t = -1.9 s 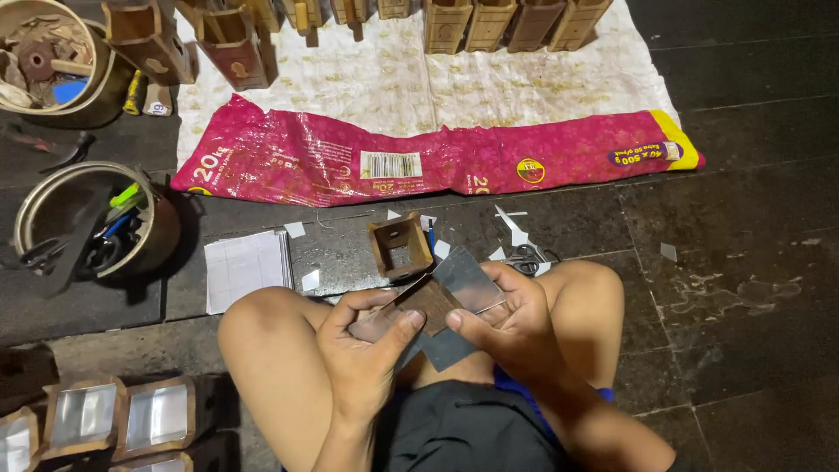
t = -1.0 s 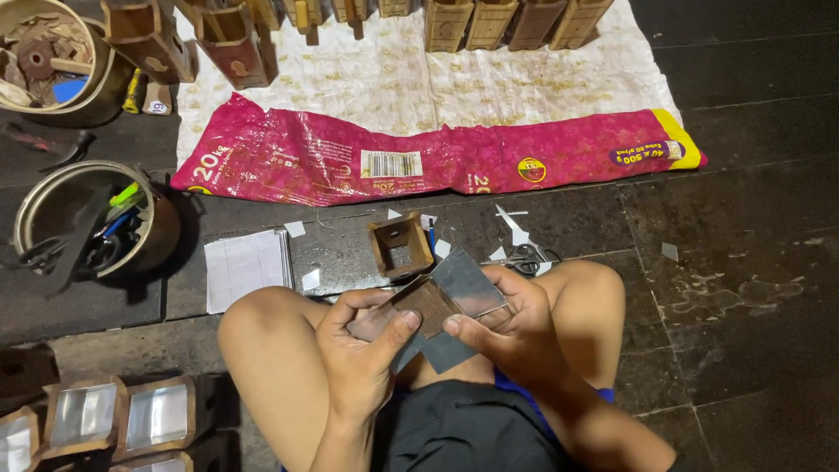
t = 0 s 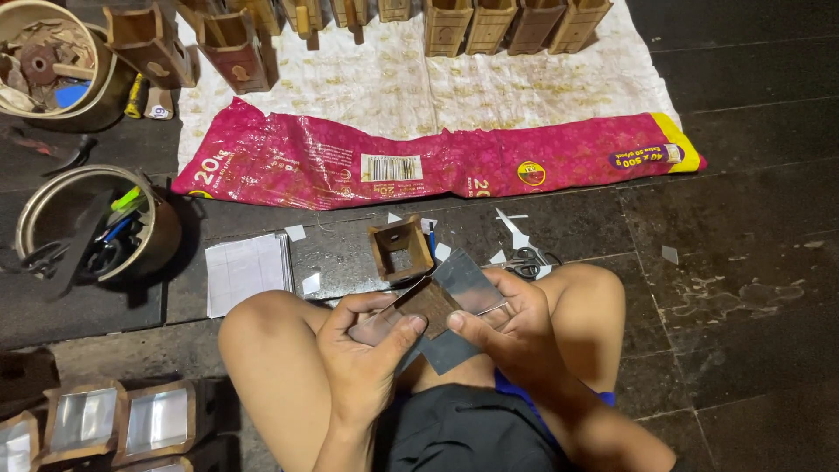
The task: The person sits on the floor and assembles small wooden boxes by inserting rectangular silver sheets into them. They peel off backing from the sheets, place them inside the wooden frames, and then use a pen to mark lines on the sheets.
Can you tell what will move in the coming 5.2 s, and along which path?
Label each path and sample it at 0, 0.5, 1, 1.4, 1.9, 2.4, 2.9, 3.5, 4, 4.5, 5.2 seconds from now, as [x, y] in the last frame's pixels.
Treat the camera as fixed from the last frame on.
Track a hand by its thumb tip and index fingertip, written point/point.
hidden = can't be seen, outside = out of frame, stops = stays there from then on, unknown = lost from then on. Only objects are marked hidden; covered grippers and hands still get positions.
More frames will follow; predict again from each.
cross-shaped silver metal sheet: [434, 311] [437, 314] [440, 298] [443, 251] [450, 249] [454, 252] [455, 253] [449, 258] [441, 263] [445, 251] [449, 246]
left hand: [418, 321]/[392, 304] [423, 323]/[404, 317] [416, 299]/[426, 287] [426, 251]/[409, 255] [415, 244]/[423, 235] [440, 259]/[436, 228] [440, 257]/[434, 228] [439, 256]/[434, 232] [434, 282]/[431, 211] [429, 257]/[404, 232] [436, 252]/[427, 222]
right hand: [454, 317]/[454, 286] [456, 317]/[453, 297] [451, 292]/[456, 255] [461, 254]/[480, 210] [469, 249]/[491, 206] [476, 246]/[481, 227] [480, 246]/[478, 226] [478, 248]/[475, 252] [460, 249]/[467, 249] [460, 266]/[474, 222] [467, 253]/[472, 239]

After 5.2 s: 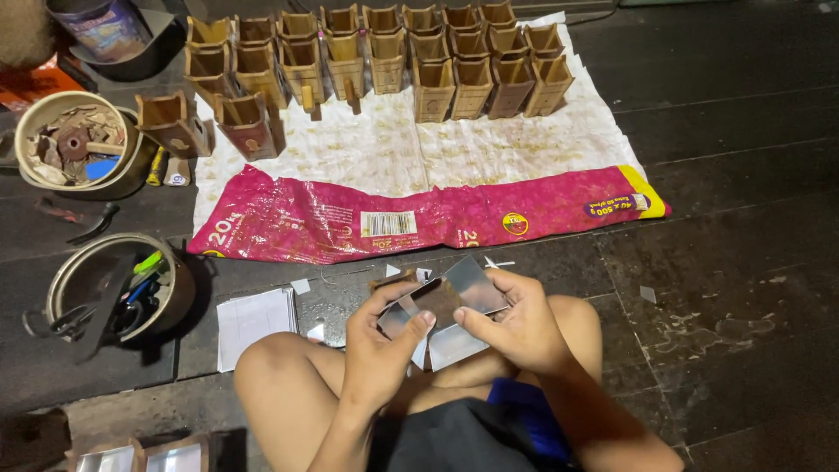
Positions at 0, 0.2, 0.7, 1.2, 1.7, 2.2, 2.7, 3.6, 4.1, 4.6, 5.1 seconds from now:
cross-shaped silver metal sheet: [440, 307] [438, 306] [438, 307] [431, 324] [461, 350] [462, 338] [455, 327] [449, 337] [456, 338] [448, 339] [436, 336]
left hand: [430, 312]/[421, 286] [429, 312]/[424, 287] [428, 311]/[422, 286] [424, 318]/[423, 302] [443, 368]/[450, 333] [453, 349]/[450, 320] [437, 332]/[428, 288] [423, 331]/[439, 316] [442, 340]/[448, 319] [433, 344]/[440, 323] [413, 335]/[426, 324]
right hand: [456, 312]/[460, 300] [452, 315]/[458, 303] [455, 313]/[458, 308] [448, 319]/[450, 318] [478, 353]/[490, 360] [474, 333]/[469, 332] [480, 323]/[472, 315] [463, 338]/[466, 330] [468, 338]/[466, 327] [467, 337]/[455, 335] [447, 337]/[447, 342]

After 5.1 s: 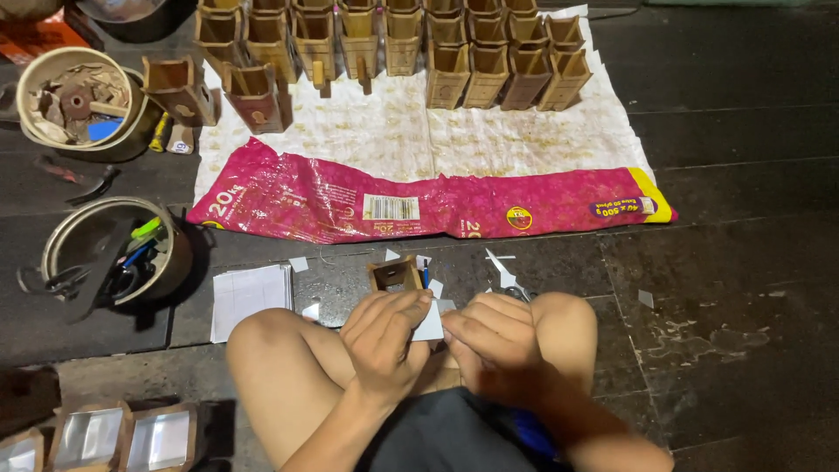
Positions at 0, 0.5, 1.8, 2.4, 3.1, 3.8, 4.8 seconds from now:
cross-shaped silver metal sheet: [435, 323] [420, 314] [454, 307] [449, 311] [440, 297] [454, 311] [452, 321]
left hand: [411, 320]/[426, 309] [399, 309]/[410, 295] [445, 305]/[446, 296] [432, 307]/[439, 304] [423, 300]/[424, 294] [437, 303]/[449, 280] [436, 327]/[441, 310]
right hand: [446, 324]/[446, 329] [439, 324]/[433, 331] [496, 305]/[473, 285] [476, 305]/[457, 287] [464, 284]/[445, 277] [478, 289]/[467, 288] [460, 320]/[461, 324]

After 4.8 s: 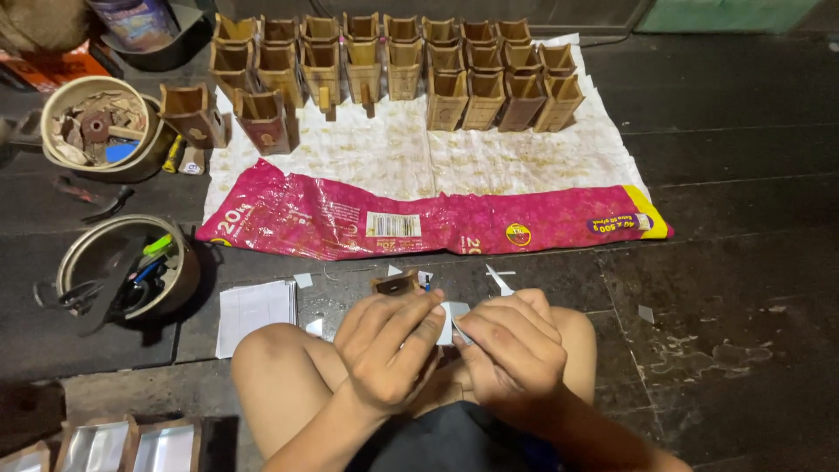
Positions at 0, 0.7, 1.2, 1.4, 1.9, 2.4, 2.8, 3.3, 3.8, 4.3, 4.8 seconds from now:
cross-shaped silver metal sheet: [451, 325] [443, 318] [446, 314] [465, 313] [480, 324] [458, 321] [452, 323] [441, 320] [442, 311] [443, 318] [445, 329]
left hand: [436, 329]/[441, 315] [434, 318]/[434, 305] [407, 299]/[401, 313] [432, 305]/[416, 304] [462, 326]/[463, 312] [449, 321]/[447, 312] [438, 323]/[440, 316] [433, 323]/[434, 315] [430, 314]/[435, 310] [413, 310]/[432, 297] [429, 319]/[434, 314]
right hand: [459, 325]/[460, 329] [454, 319]/[452, 334] [471, 361]/[507, 301] [504, 295]/[495, 284] [506, 323]/[496, 303] [491, 318]/[470, 300] [480, 315]/[458, 303] [467, 312]/[448, 302] [466, 306]/[448, 292] [455, 304]/[452, 293] [458, 331]/[455, 324]

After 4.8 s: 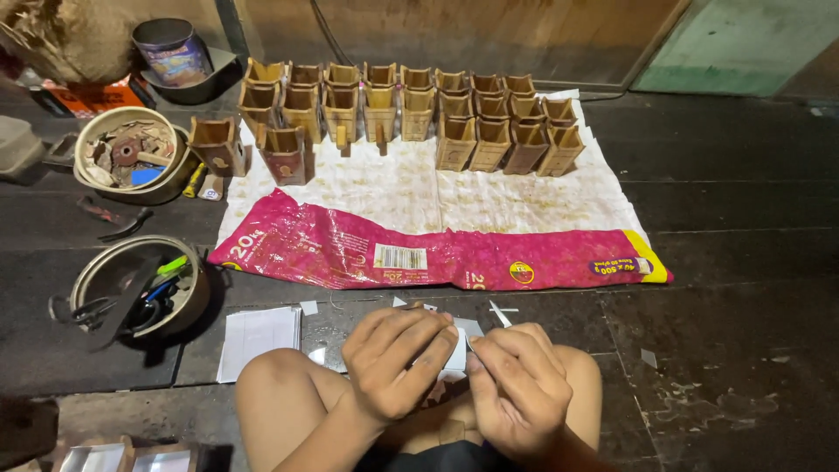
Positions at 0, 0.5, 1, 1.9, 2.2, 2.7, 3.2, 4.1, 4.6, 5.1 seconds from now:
cross-shaped silver metal sheet: [461, 349] [456, 343] [457, 342] [491, 320] [492, 317] [484, 325] [480, 323] [489, 319] [478, 332] [475, 345]
left hand: [449, 337]/[452, 334] [445, 386]/[449, 327] [448, 376]/[450, 326] [469, 328]/[468, 318] [474, 316]/[478, 303] [468, 318]/[470, 308] [463, 319]/[469, 310] [474, 313]/[476, 313] [462, 339]/[466, 320] [463, 335]/[465, 330]
right hand: [473, 351]/[470, 346] [463, 354]/[463, 350] [463, 358]/[461, 356] [513, 308]/[499, 298] [519, 320]/[507, 290] [512, 330]/[498, 296] [507, 316]/[490, 301] [513, 304]/[494, 293] [488, 333]/[487, 321] [481, 345]/[483, 339]

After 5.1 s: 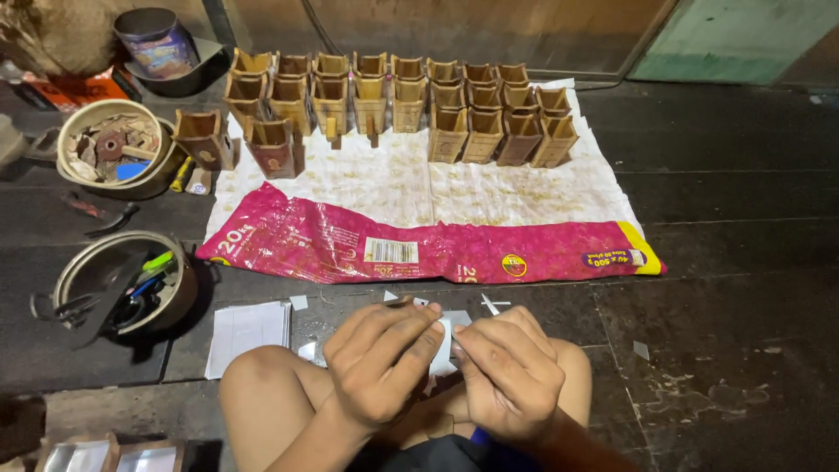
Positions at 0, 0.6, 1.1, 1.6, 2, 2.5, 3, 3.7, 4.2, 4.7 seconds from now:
cross-shaped silver metal sheet: [448, 344] [442, 345] [436, 345] [430, 343] [434, 341] [433, 321] [461, 329] [453, 341] [445, 332] [439, 328]
left hand: [435, 334]/[438, 328] [434, 372]/[435, 328] [413, 346]/[423, 337] [411, 344]/[421, 333] [420, 344]/[426, 330] [396, 316]/[396, 312] [439, 336]/[451, 321] [434, 331]/[441, 325] [435, 336]/[434, 324] [426, 325]/[429, 325]
right hand: [455, 343]/[458, 337] [445, 351]/[453, 347] [441, 355]/[443, 350] [435, 350]/[441, 352] [440, 352]/[442, 351] [516, 349]/[478, 340] [475, 331]/[475, 316] [474, 342]/[464, 323] [468, 327]/[460, 320] [459, 320]/[451, 317]

